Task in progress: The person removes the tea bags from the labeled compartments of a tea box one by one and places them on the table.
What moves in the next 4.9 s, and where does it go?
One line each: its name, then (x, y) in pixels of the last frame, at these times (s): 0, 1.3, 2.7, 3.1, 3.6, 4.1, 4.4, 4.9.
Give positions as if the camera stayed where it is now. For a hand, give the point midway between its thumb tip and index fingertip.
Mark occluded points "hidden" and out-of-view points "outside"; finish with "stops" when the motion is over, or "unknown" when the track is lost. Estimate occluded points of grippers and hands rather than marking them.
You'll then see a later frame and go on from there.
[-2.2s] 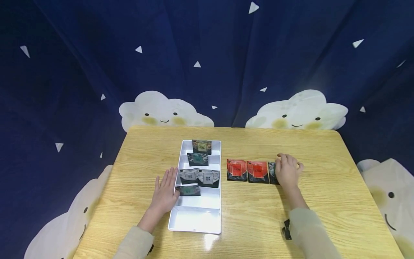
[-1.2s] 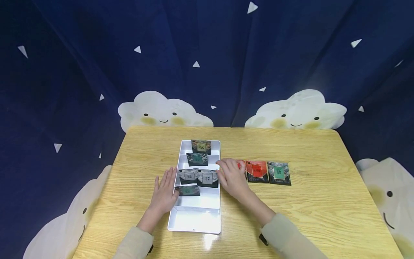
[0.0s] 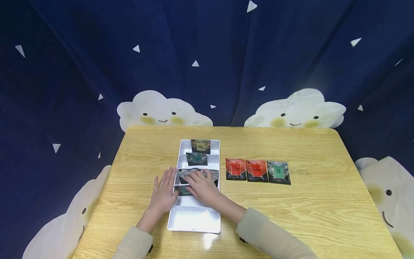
green tea bag: (185, 191) (187, 187) (245, 163) (271, 162) (299, 168) (302, 174) (298, 174) (297, 174)
right hand: (187, 183) (190, 183) (251, 157) (279, 155) (305, 160) (307, 164) (305, 164) (302, 164)

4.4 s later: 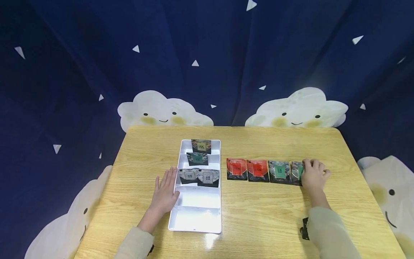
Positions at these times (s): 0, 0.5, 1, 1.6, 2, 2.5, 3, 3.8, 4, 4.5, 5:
right hand: (307, 164) (304, 164) (303, 163) (303, 158) (283, 151) (245, 153) (216, 163) (211, 169) (211, 169) (211, 168) (212, 163)

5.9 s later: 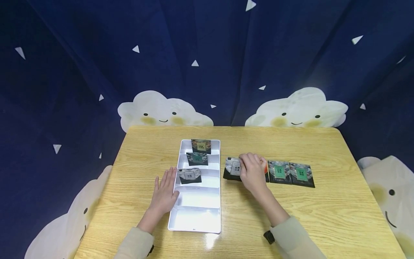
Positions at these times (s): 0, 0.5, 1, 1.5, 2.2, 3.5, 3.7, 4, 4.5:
silver-gray tea bag: (235, 169) (239, 183) (237, 191) stops
right hand: (241, 160) (244, 174) (241, 181) (240, 182) (240, 182) (222, 168) (214, 166) (203, 167) (193, 168)

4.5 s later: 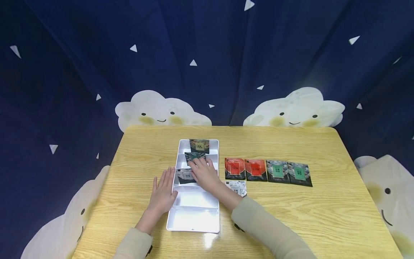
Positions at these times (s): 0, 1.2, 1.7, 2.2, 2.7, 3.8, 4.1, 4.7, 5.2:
silver-gray tea bag: (187, 176) (186, 174) (189, 172) (198, 163) (219, 162) (257, 187) (259, 191) stops
right hand: (191, 168) (192, 170) (195, 165) (206, 157) (228, 156) (261, 178) (262, 181) stops

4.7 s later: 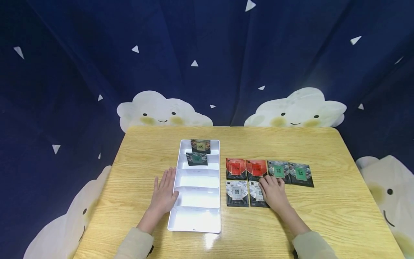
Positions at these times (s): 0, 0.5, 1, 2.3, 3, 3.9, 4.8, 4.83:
dark teal tea bag: (197, 159) (197, 159) (197, 159) (197, 159) (193, 159) (193, 157) (197, 150) (197, 149)
right hand: (261, 184) (261, 183) (261, 183) (208, 156) (193, 155) (196, 154) (200, 147) (201, 147)

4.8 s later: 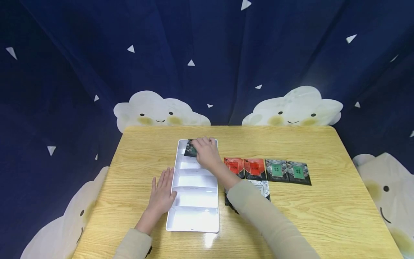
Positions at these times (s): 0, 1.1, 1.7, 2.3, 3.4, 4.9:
dark teal tea bag: (193, 149) (229, 158) (256, 167) (277, 182) (280, 194) (279, 194)
right hand: (198, 147) (234, 151) (259, 160) (280, 172) (279, 182) (279, 182)

